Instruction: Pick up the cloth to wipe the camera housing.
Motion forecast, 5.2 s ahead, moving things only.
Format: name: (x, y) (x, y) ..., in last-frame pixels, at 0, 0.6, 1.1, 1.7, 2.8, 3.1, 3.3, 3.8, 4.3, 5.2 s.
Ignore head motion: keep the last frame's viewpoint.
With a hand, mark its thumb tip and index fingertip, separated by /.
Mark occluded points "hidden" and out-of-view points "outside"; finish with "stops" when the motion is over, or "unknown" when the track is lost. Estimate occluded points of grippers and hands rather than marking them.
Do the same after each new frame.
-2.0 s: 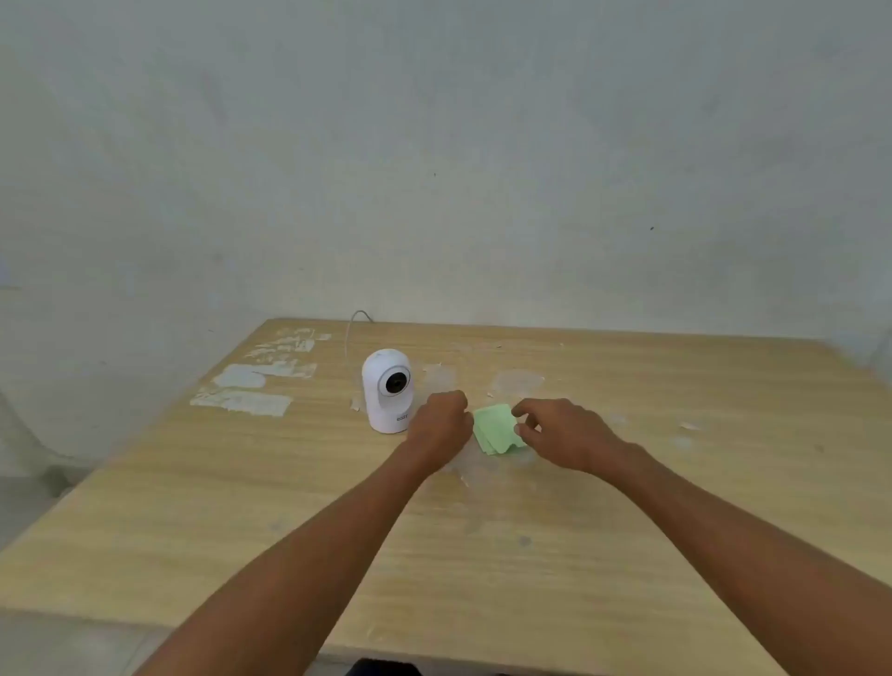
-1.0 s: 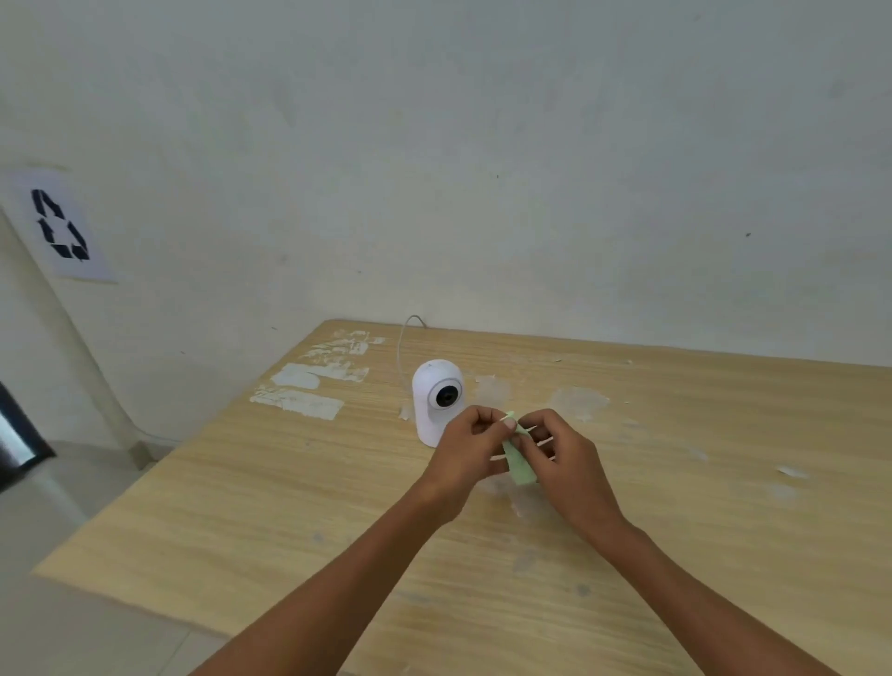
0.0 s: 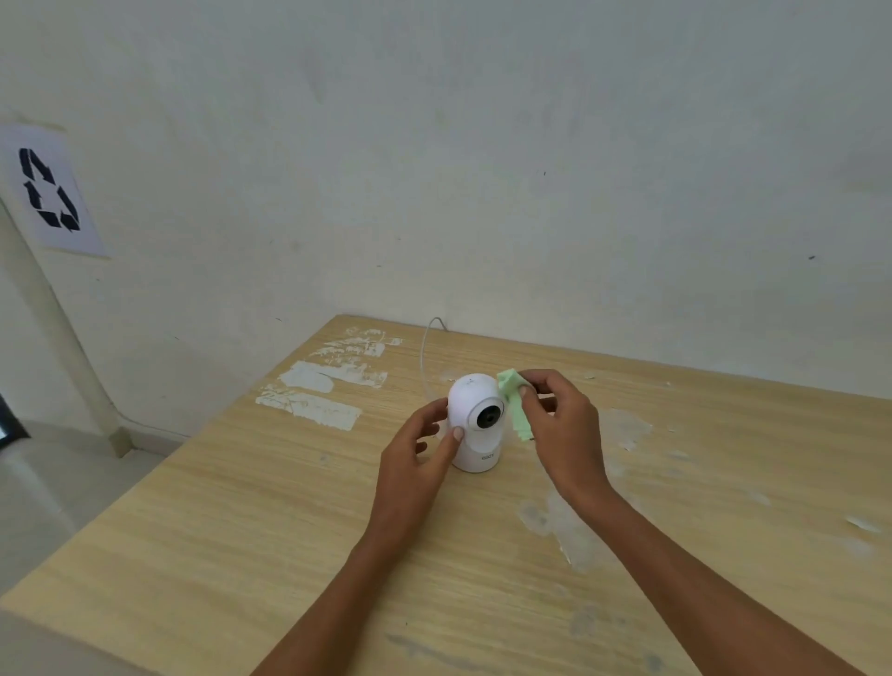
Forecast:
light green cloth: (516, 403) (487, 380) (509, 402) (512, 436) (498, 474) (506, 466) (514, 421) (513, 405) (479, 366) (455, 397)
left hand: (457, 429)/(451, 399) (464, 430)/(453, 400) (463, 431)/(453, 401) (463, 432)/(453, 401) (462, 433)/(454, 403) (463, 432)/(455, 403) (463, 431)/(455, 403) (464, 431)/(455, 401) (478, 317)/(495, 331) (450, 381)/(455, 384)
right hand: (527, 388)/(515, 377) (499, 380)/(484, 370) (513, 386)/(496, 377) (513, 417)/(500, 407) (503, 449)/(510, 449) (509, 442)/(502, 438) (518, 407)/(501, 390) (517, 390)/(501, 377) (498, 365)/(481, 356) (513, 399)/(505, 392)

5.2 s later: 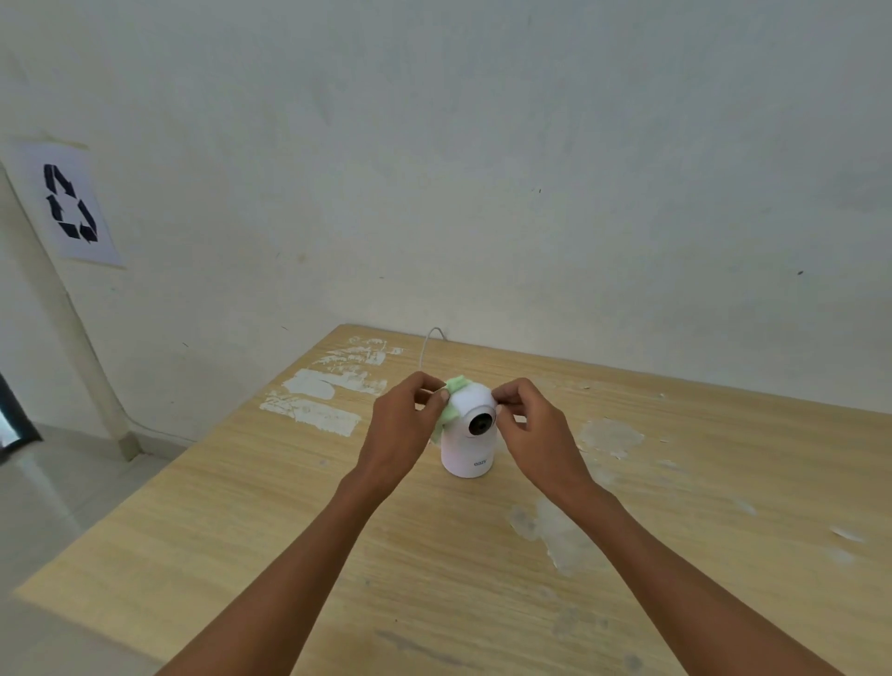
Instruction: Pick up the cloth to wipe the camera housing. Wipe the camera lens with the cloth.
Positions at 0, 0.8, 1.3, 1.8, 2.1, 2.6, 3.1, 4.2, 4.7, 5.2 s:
light green cloth: (447, 404) (446, 412) (446, 445) (459, 431) (459, 463) (440, 409) (443, 425) (470, 467) (496, 483) (490, 496)
left hand: (444, 389)/(448, 391) (436, 402)/(446, 398) (444, 437)/(445, 427) (455, 437)/(454, 439) (449, 468)/(452, 467) (430, 406)/(441, 404) (441, 434)/(444, 432) (449, 441)/(472, 443) (475, 477)/(465, 446) (479, 489)/(481, 463)
right hand: (504, 407)/(496, 400) (508, 408)/(497, 403) (507, 409)/(494, 405) (506, 410)/(495, 405) (506, 410)/(494, 405) (490, 402)/(484, 391) (483, 396)/(472, 382) (513, 422)/(506, 423) (517, 473)/(527, 452) (496, 500)/(495, 485)

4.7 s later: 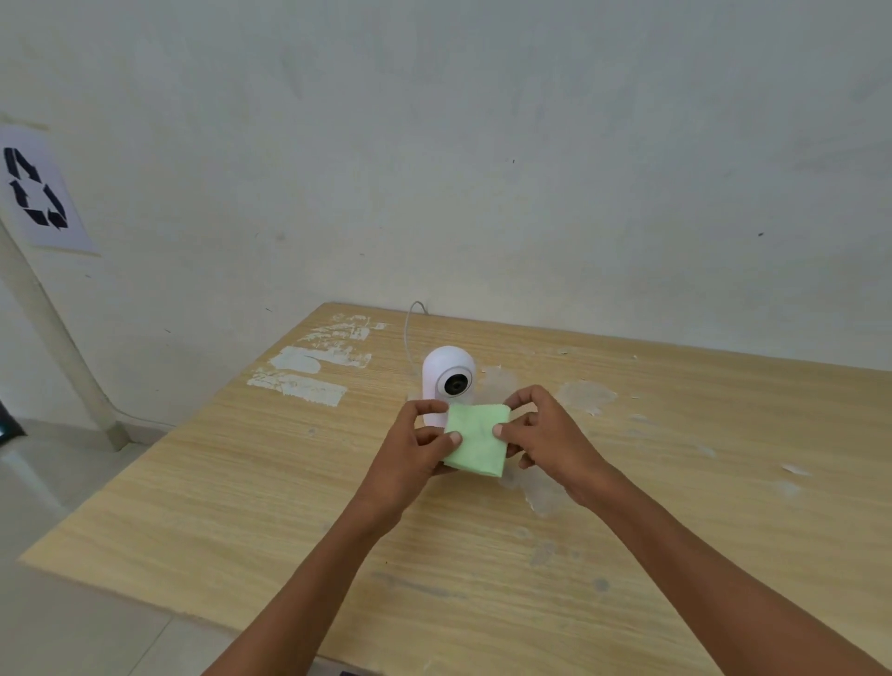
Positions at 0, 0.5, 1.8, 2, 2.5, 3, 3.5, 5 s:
light green cloth: (477, 439) (471, 451) (472, 393) (473, 391) (462, 393) (480, 396) (478, 404) (484, 413)
left hand: (456, 434)/(447, 407) (460, 444)/(462, 422) (434, 406)/(429, 355) (434, 403)/(428, 354) stops
right hand: (496, 429)/(505, 409) (476, 453)/(476, 441) (462, 397)/(463, 386) (466, 395)/(464, 385) (453, 394)/(462, 392) (468, 392)/(475, 394) (470, 402)/(472, 404) (474, 411)/(479, 407)

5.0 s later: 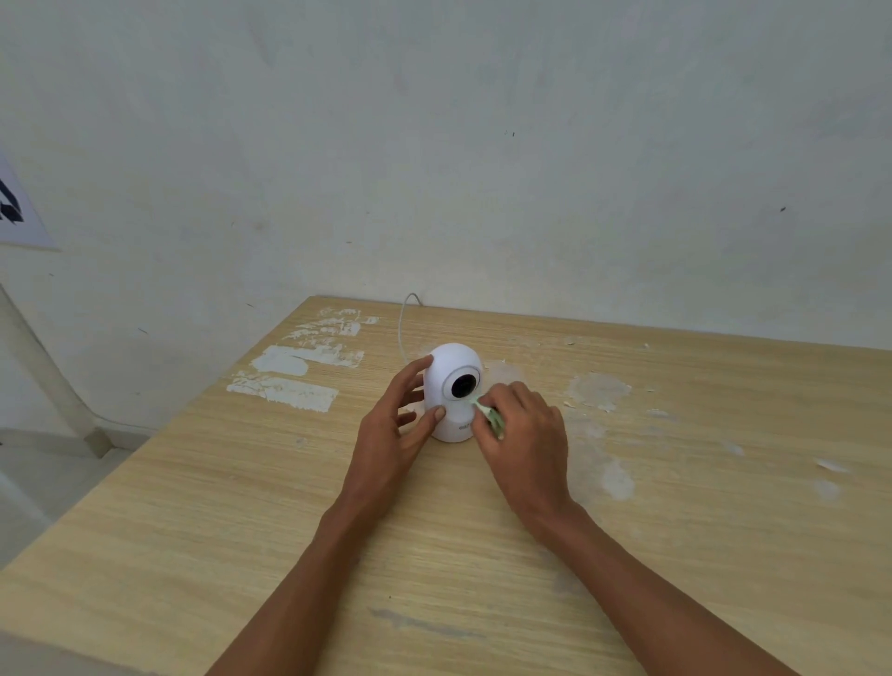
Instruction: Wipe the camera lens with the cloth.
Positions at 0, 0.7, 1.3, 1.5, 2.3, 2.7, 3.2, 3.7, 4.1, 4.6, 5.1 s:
light green cloth: (492, 417) (484, 413) (482, 412) (506, 412) (497, 393) (483, 392) (460, 397) (457, 395) (485, 394) (480, 397) (499, 391)
left hand: (443, 408)/(430, 355) (441, 409)/(429, 356) (441, 407)/(429, 357) (439, 400)/(431, 357) (454, 347)/(454, 327) stops
right hand: (481, 414)/(486, 410) (469, 409)/(473, 405) (466, 403)/(473, 405) (493, 406)/(495, 400) (489, 392)/(488, 384) (477, 389)/(473, 378) (454, 396)/(446, 387) (449, 392)/(441, 385) (479, 394)/(470, 386) (474, 398)/(466, 389) (491, 390)/(483, 385)

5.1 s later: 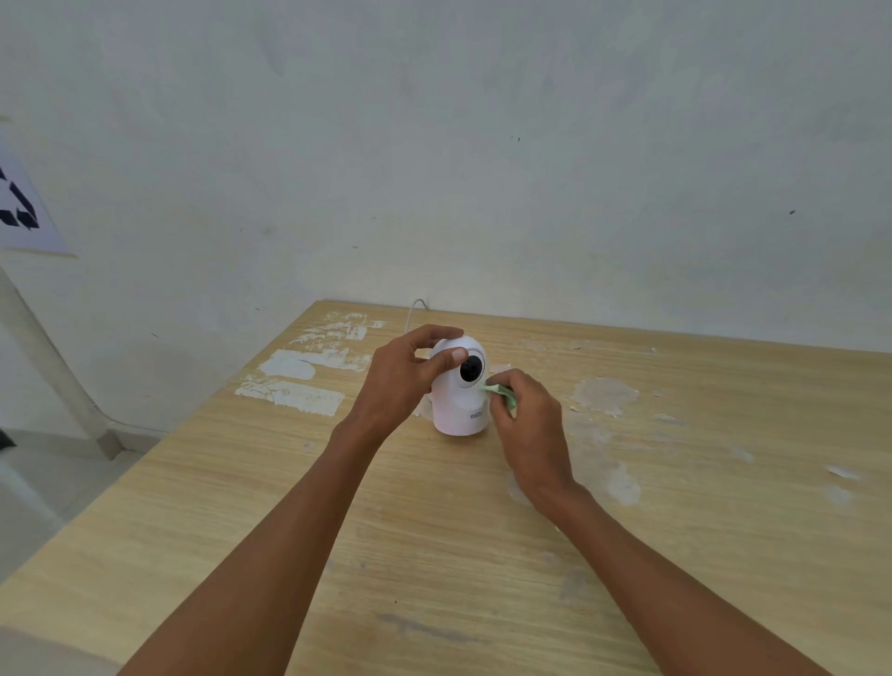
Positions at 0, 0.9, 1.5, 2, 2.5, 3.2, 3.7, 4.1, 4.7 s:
light green cloth: (505, 396) (470, 430) (403, 425) (454, 438) (455, 442) (460, 447) (496, 433) (491, 424) (491, 410)
left hand: (463, 348)/(460, 333) (406, 389)/(413, 377) (403, 424)/(388, 409) (454, 441)/(449, 439) (455, 446)/(455, 444) (454, 441)/(446, 433) (433, 402)/(437, 387) (455, 362)/(456, 338) (460, 364)/(463, 343)
right hand: (496, 395)/(488, 390) (478, 419)/(478, 411) (468, 375)/(446, 346) (468, 373)/(446, 352) (468, 372)/(446, 351) (494, 375)/(478, 344) (494, 436)/(502, 433) (493, 415)/(499, 417) (490, 397)/(485, 396)

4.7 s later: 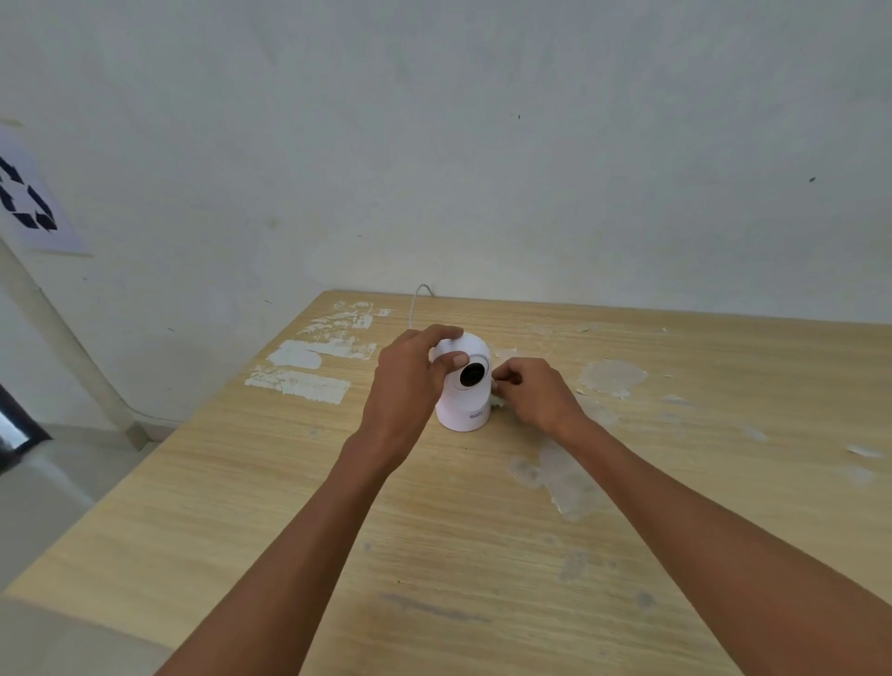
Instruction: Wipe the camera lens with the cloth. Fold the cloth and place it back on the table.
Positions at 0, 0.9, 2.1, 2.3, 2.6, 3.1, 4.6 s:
light green cloth: (495, 394) (497, 372) (615, 415) (629, 422) (648, 423) (668, 406) (638, 421)
left hand: (460, 349)/(463, 328) (461, 350)/(461, 330) (622, 387)/(605, 388) (620, 374)/(620, 397) (642, 394)/(631, 391) (638, 381)/(641, 393) (621, 443)/(619, 414)
right hand: (493, 381)/(488, 380) (500, 370)/(496, 368) (617, 425)/(624, 410) (635, 417)/(640, 417) (669, 389)/(682, 404) (702, 364)/(708, 375) (658, 448)/(650, 421)

